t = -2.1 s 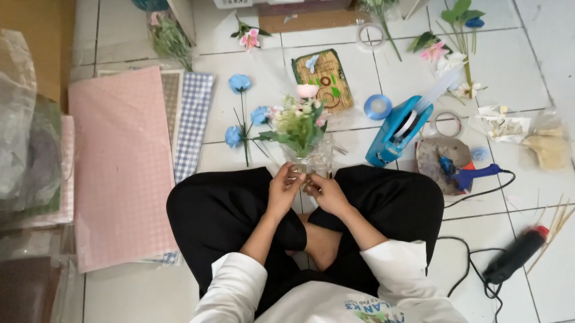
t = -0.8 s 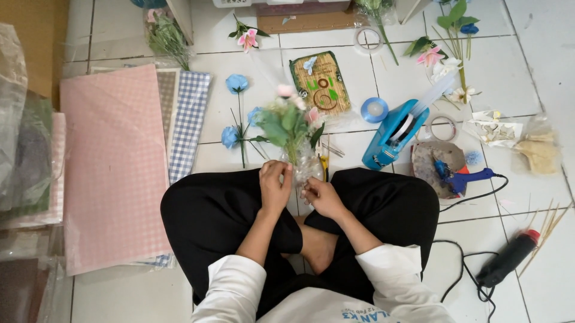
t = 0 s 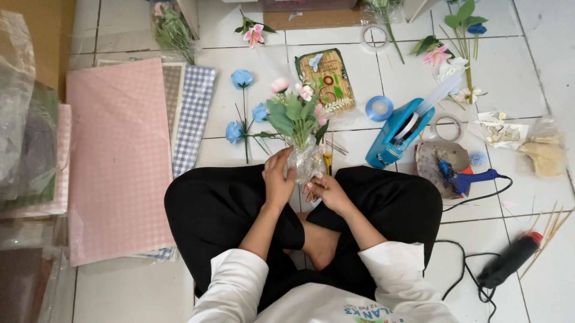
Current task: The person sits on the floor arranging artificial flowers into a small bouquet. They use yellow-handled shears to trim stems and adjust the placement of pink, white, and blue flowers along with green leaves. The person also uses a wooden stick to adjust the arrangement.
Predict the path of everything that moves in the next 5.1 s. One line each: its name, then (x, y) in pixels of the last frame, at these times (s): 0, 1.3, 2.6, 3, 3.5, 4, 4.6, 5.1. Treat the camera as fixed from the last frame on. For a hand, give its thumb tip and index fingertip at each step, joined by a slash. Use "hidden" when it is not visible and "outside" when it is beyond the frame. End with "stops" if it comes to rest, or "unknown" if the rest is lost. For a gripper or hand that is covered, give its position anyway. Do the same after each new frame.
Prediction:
artificial flower bunch in clear sleeve: (296, 124) (308, 147) (312, 146) (308, 148) (308, 148) (307, 153) (302, 154) (309, 154)
pale pink artificial rose: (279, 85) (307, 125) (320, 122) (309, 127) (308, 133) (314, 154) (288, 154) (309, 163)
left hand: (291, 169)/(292, 147) (305, 173)/(303, 172) (301, 167)/(302, 168) (303, 169)/(305, 168) (299, 169)/(301, 167) (307, 177)/(306, 169) (291, 164)/(294, 164) (297, 172)/(298, 159)
right hand: (306, 183)/(304, 190) (315, 169)/(318, 162) (313, 169)/(314, 171) (311, 172)/(312, 172) (318, 168)/(317, 166) (315, 174)/(315, 174) (318, 172)/(314, 167) (328, 168)/(323, 168)

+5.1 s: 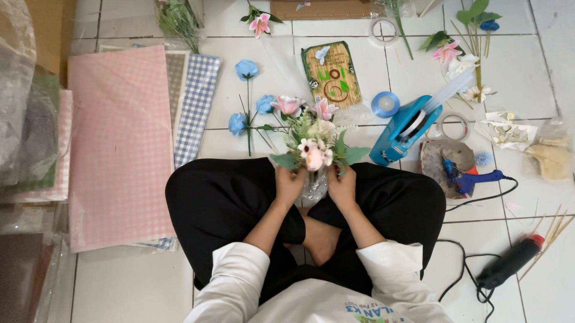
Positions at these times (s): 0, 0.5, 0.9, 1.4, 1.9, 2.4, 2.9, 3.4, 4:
artificial flower bunch in clear sleeve: (314, 148) (313, 150) (315, 150) (317, 143) (310, 143) (293, 151) (296, 150) (292, 148) (297, 146)
pale pink artificial rose: (314, 158) (313, 157) (367, 131) (333, 126) (299, 156) (266, 149) (277, 145) (283, 153) (272, 147)
yellow-handled cutting pliers: hidden hidden hidden hidden (330, 154) (330, 154) (330, 155) (333, 150) (333, 166)
left hand: (301, 167)/(303, 153) (304, 162)/(303, 162) (285, 154)/(303, 170) (298, 151)/(302, 170) (306, 163)/(303, 157) (285, 153)/(284, 149) (299, 159)/(295, 148) (303, 158)/(301, 150) (290, 156)/(291, 149)
right hand: (333, 163)/(327, 164) (329, 163)/(326, 161) (352, 153)/(339, 160) (322, 160)/(324, 158) (314, 171)/(309, 169) (335, 156)/(334, 153) (325, 166)/(332, 160) (323, 167)/(335, 163) (325, 176)/(329, 176)

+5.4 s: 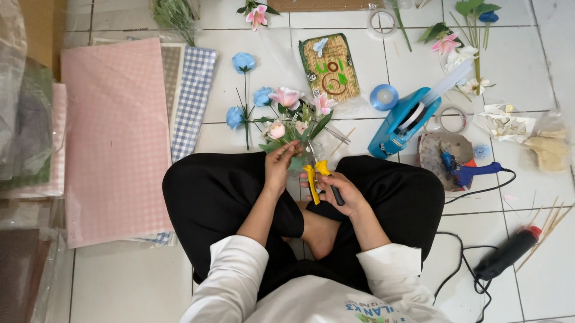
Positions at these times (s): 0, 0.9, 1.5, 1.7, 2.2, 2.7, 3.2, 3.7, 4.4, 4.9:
pale pink artificial rose: (277, 130) (284, 136) (284, 135) (282, 137) (286, 149) (281, 145) (270, 146) (274, 147) (285, 150) (287, 149)
left hand: (294, 145)/(298, 141) (292, 148)/(297, 138) (284, 148)/(289, 140) (284, 151)/(285, 146) (287, 152)/(285, 148) (293, 150)/(286, 145) (282, 141)/(288, 145) (285, 144)/(292, 148) (296, 149)/(299, 150) (298, 149)/(301, 152)
right hand: (317, 175)/(323, 183) (331, 181)/(329, 184) (333, 184)/(332, 185) (335, 183)/(334, 185) (329, 182)/(328, 181) (321, 183)/(320, 183) (320, 184)/(318, 178) (318, 183)/(318, 179) (322, 174)/(323, 171) (312, 172)/(320, 166)

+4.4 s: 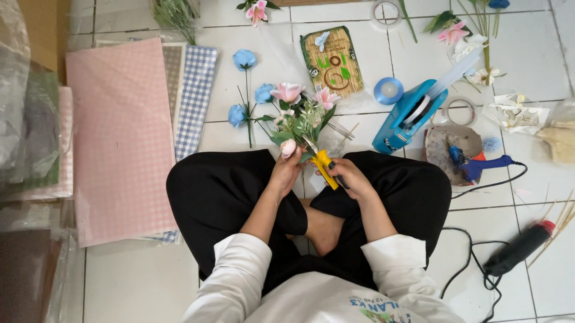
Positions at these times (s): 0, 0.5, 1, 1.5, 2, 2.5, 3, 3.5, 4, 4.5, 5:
pale pink artificial rose: (287, 148) (290, 147) (281, 142) (291, 146) (296, 146) (289, 144) (293, 144) (287, 153) (300, 158) (292, 155) (295, 156)
left hand: (299, 147)/(302, 148) (301, 147)/(304, 149) (290, 141)/(297, 149) (304, 148)/(306, 149) (307, 149)/(305, 148) (302, 146)/(304, 146) (305, 149)/(305, 148) (307, 148)/(303, 151) (310, 147)/(307, 156) (305, 147)/(308, 155) (306, 153)/(302, 160)
right hand: (325, 172)/(326, 169) (315, 170)/(324, 163) (318, 177)/(312, 186) (318, 169)/(323, 168) (317, 170)/(319, 163) (312, 168)/(312, 170) (313, 167)/(317, 163) (310, 170)/(313, 168) (309, 173)/(313, 173) (312, 172)/(318, 164) (315, 172)/(316, 173)

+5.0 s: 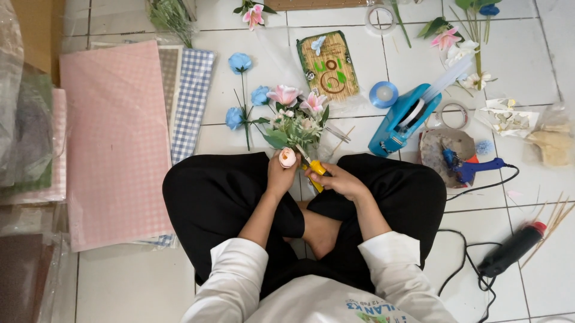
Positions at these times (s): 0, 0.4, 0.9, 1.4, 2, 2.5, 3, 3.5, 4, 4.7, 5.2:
artificial flower bunch in clear sleeve: (296, 130) (293, 130) (296, 131) (296, 129) (298, 133) (296, 131) (300, 132) (300, 133) (306, 133) (311, 133) (316, 135)
left hand: (298, 156)/(294, 162) (295, 155)/(294, 165) (300, 151)/(301, 157) (299, 152)/(290, 147) (301, 157)/(301, 164) (298, 158)/(299, 169) (297, 156)/(296, 164) (301, 153)/(301, 148) (303, 153)/(304, 166) (306, 156)/(305, 167) (308, 158)/(308, 169)
right hand: (307, 174)/(308, 175) (301, 173)/(311, 168) (306, 173)/(307, 181) (309, 171)/(311, 180) (314, 175)/(321, 185) (302, 177)/(311, 178) (302, 173)/(304, 171) (312, 171)/(308, 176) (320, 171)/(319, 182) (315, 172)/(312, 168) (312, 181)/(312, 179)

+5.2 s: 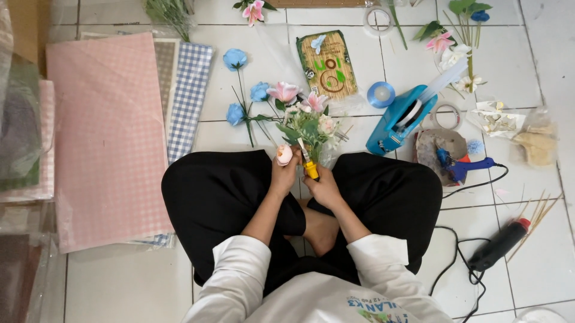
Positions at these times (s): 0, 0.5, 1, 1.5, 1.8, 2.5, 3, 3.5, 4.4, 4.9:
artificial flower bunch in clear sleeve: (310, 129) (300, 130) (301, 129) (297, 128) (300, 130) (294, 125) stops
yellow-handled cutting pliers: (310, 167) (309, 170) (311, 169) (312, 168) (314, 171) (313, 166) (360, 127) (351, 127) stops
short wooden stick: (345, 134) (345, 134) (345, 134) (345, 134) (345, 134) (345, 134) (345, 134) (345, 134) (345, 134) (319, 148)
left hand: (301, 152)/(301, 163) (297, 149)/(298, 161) (297, 150)/(297, 163) (301, 152)/(301, 155) (302, 155)/(303, 156) (293, 149)/(295, 154) (294, 147)/(298, 146) (291, 152)/(299, 160) (290, 149)/(297, 163) (302, 154)/(311, 157)
right hand: (305, 175)/(305, 173) (309, 179)/(300, 176) (313, 178)/(305, 174) (302, 171)/(312, 168) (303, 171)/(306, 182) (301, 170)/(306, 170) (348, 139)/(363, 122) (338, 140)/(352, 124) (340, 146)/(342, 144) (322, 143)/(325, 143)

